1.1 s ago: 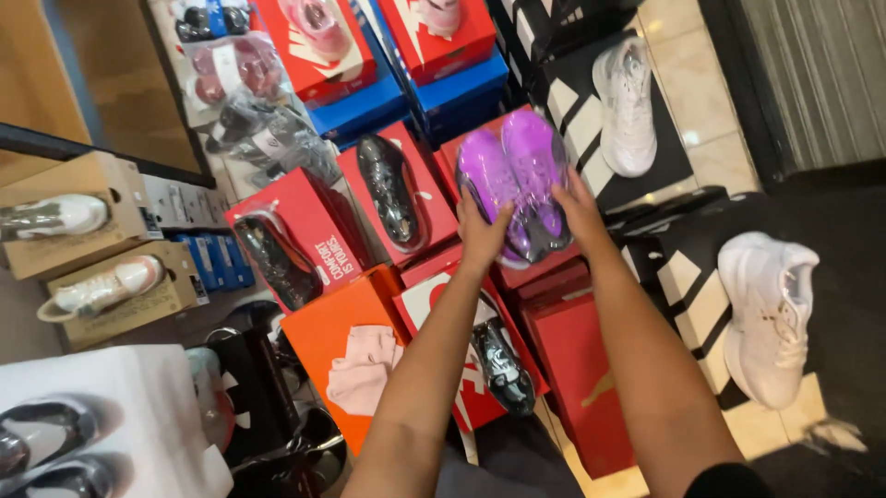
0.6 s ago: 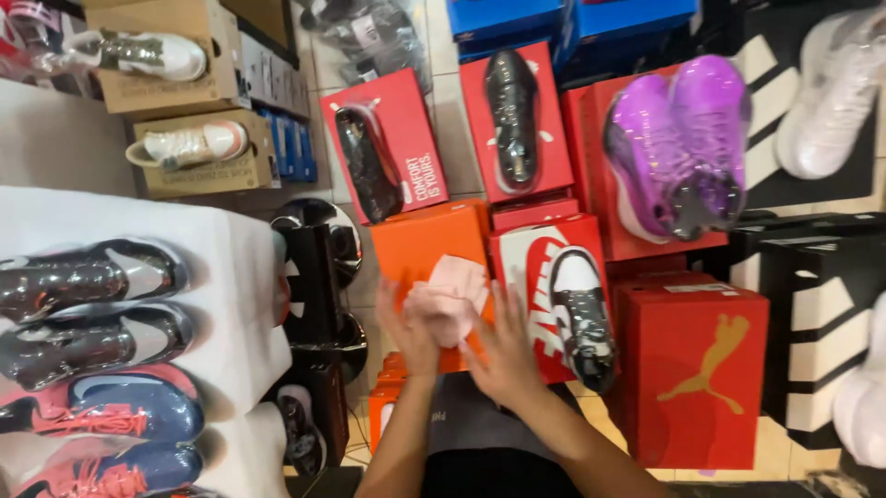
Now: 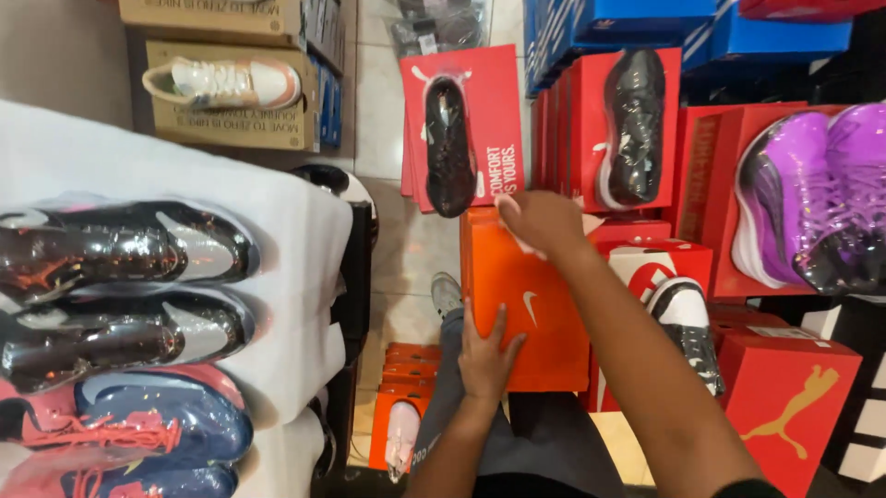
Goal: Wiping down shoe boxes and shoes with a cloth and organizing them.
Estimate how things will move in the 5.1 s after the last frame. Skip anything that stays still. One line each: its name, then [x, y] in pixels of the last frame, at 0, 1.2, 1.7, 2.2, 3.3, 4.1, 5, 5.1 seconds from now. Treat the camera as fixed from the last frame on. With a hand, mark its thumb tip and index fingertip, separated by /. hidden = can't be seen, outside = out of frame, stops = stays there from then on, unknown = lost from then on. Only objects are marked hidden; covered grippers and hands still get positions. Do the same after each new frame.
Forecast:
pink cloth: [533, 228] [554, 309] [570, 232] [562, 264] [524, 341] [481, 287] [571, 400] [534, 408]
left hand: [525, 335]/[504, 302] [482, 328]/[475, 305] [478, 327]/[469, 302] [494, 292]/[456, 260] [483, 306]/[459, 276] [480, 280]/[463, 258] [553, 390]/[542, 380] [530, 404]/[515, 395]
right hand: [496, 212]/[511, 205] [516, 325]/[531, 290] [571, 217]/[592, 208] [569, 249]/[591, 237] [504, 369]/[518, 318] [514, 296]/[547, 257] [520, 307]/[552, 268] [519, 307]/[551, 267]

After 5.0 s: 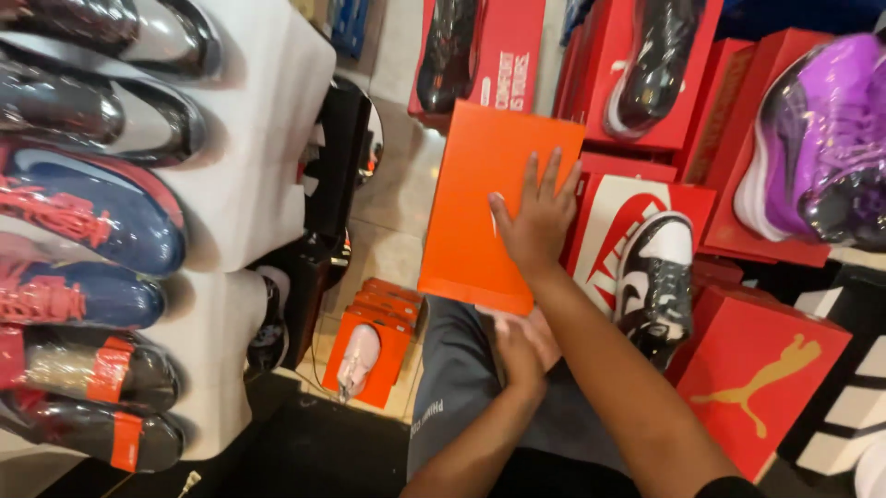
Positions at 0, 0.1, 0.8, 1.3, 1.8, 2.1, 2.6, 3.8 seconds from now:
pink cloth: [529, 333] [488, 330] [414, 235] [632, 281] [639, 275] [609, 176] [666, 198] [375, 297]
orange Nike shoe box: [498, 208] [495, 205] [492, 207] [538, 216] [549, 219] [556, 222] [559, 224] [517, 204]
left hand: [510, 310]/[502, 303] [481, 314]/[470, 308] [423, 216]/[430, 205] [650, 316]/[671, 290] [641, 304]/[663, 276] [618, 206]/[631, 171] [687, 221]/[689, 217] [372, 280]/[374, 264]
right hand: [488, 195]/[530, 153] [487, 193]/[529, 152] [518, 193]/[548, 149] [636, 321]/[714, 249] [661, 334]/[718, 247] [661, 339]/[718, 245] [666, 338]/[721, 247] [544, 254]/[548, 204]

